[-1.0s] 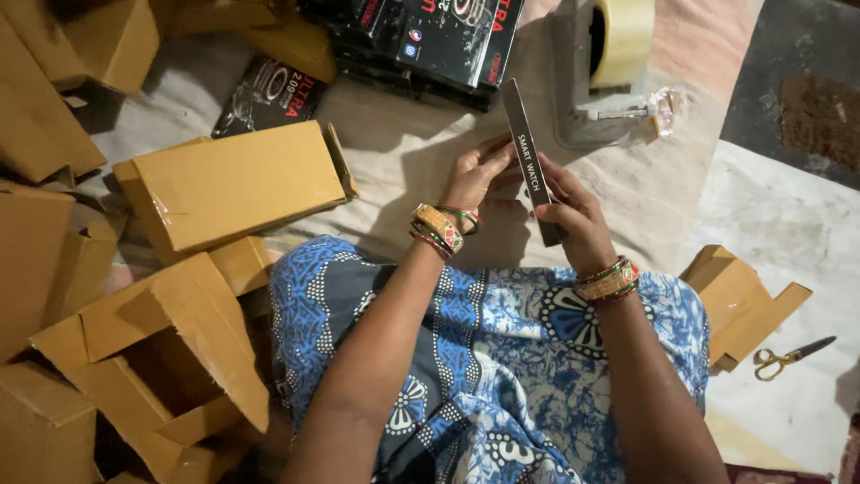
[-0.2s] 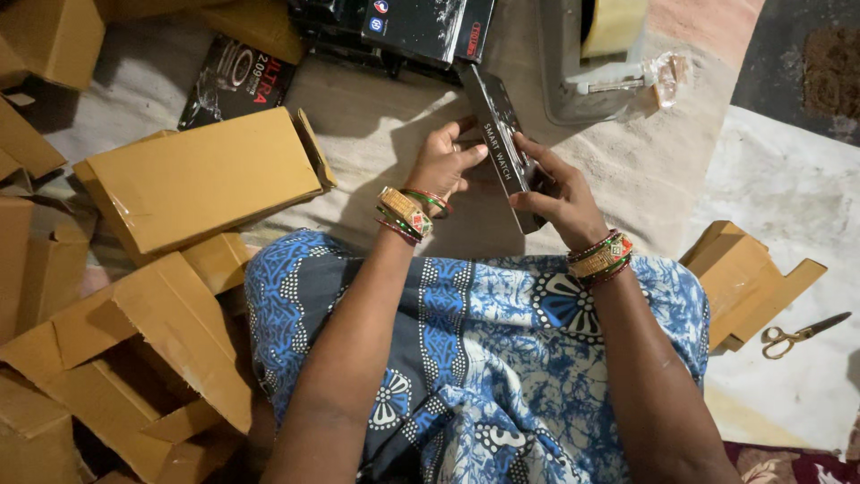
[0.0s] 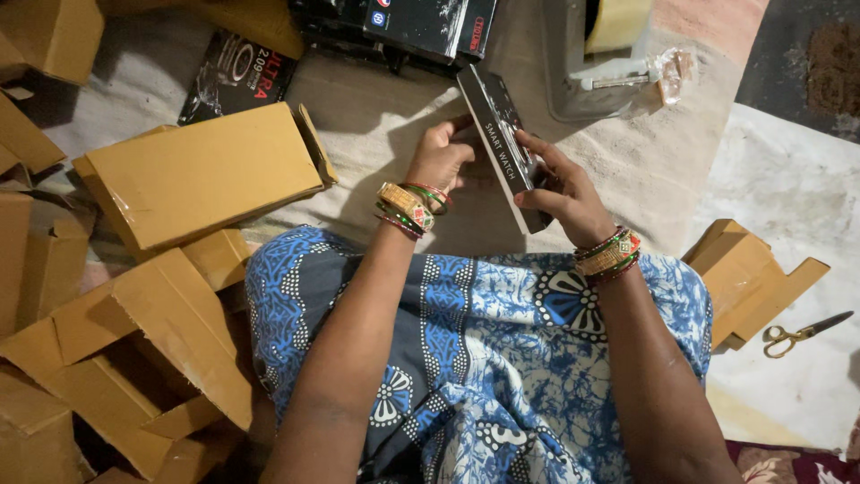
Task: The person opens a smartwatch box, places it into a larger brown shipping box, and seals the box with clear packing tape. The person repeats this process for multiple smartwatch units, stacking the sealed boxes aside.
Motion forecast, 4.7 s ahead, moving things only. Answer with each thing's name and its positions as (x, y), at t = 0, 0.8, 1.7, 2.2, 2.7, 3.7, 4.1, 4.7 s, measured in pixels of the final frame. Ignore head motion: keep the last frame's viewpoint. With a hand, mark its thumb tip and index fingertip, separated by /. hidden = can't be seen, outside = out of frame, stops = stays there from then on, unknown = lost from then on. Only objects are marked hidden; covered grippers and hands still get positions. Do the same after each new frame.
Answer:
black smartwatch box lid: (504, 147) (520, 140) (555, 146) stops
white smartwatch box tray: (493, 156) (481, 161) (455, 160) (467, 166) (484, 174) (422, 157) (432, 155) (454, 157)
white folded paper leaflet: hidden hidden (480, 153) (544, 139) (581, 129) stops
black ribbed watch strap: hidden hidden hidden hidden hidden (500, 158) (525, 156) (537, 120)
black watch strap with buckle: hidden hidden (461, 95) (483, 143) (493, 151) (513, 169) (540, 166) (564, 150)
white charging cable: hidden (487, 169) (453, 176) (461, 181) (491, 195) (549, 221) (552, 248) (552, 248)
left hand: (475, 151)/(484, 129) (471, 140)/(476, 133) (422, 137)/(422, 145) (432, 137)/(426, 134) (491, 128)/(478, 140) (375, 89)/(451, 83) (391, 98)/(451, 75) (413, 107)/(474, 79)
right hand: (521, 201)/(518, 136) (537, 194)/(526, 129) (505, 181)/(528, 160) (552, 159)/(587, 147) (542, 156)/(482, 137) (531, 174)/(523, 149) (536, 164)/(553, 151) (549, 147)/(565, 131)

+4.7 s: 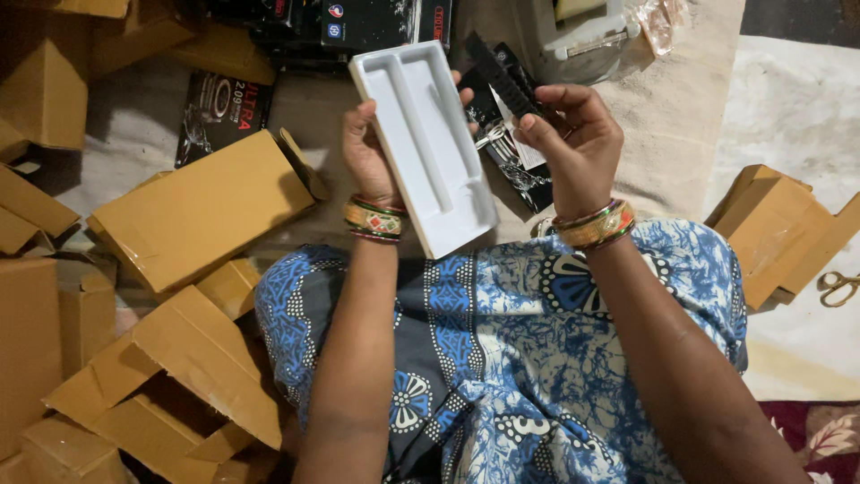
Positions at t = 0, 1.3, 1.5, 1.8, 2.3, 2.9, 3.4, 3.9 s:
white smartwatch box tray: (423, 148) (439, 146) (446, 147) (440, 146) (426, 145) (474, 165) (401, 134) (387, 132)
black ribbed watch strap: (508, 89) (422, 141) (428, 143) (428, 145) (402, 145) (445, 123) (373, 128) (360, 126)
black watch strap with buckle: (543, 116) hidden hidden (483, 157) (490, 154) (442, 173) (385, 149) (372, 147)
left hand: (366, 105)/(431, 59) (380, 118)/(428, 42) (390, 121)/(437, 42) (379, 112)/(441, 44) (356, 99)/(443, 47) (407, 119)/(477, 59) (323, 110)/(395, 36) (300, 110)/(363, 29)
right hand: (526, 116)/(541, 95) (449, 186)/(424, 132) (443, 187)/(418, 129) (501, 135)/(522, 82) (500, 136)/(520, 85) (442, 153)/(442, 134) (537, 95)/(548, 88) (540, 223)/(561, 218)

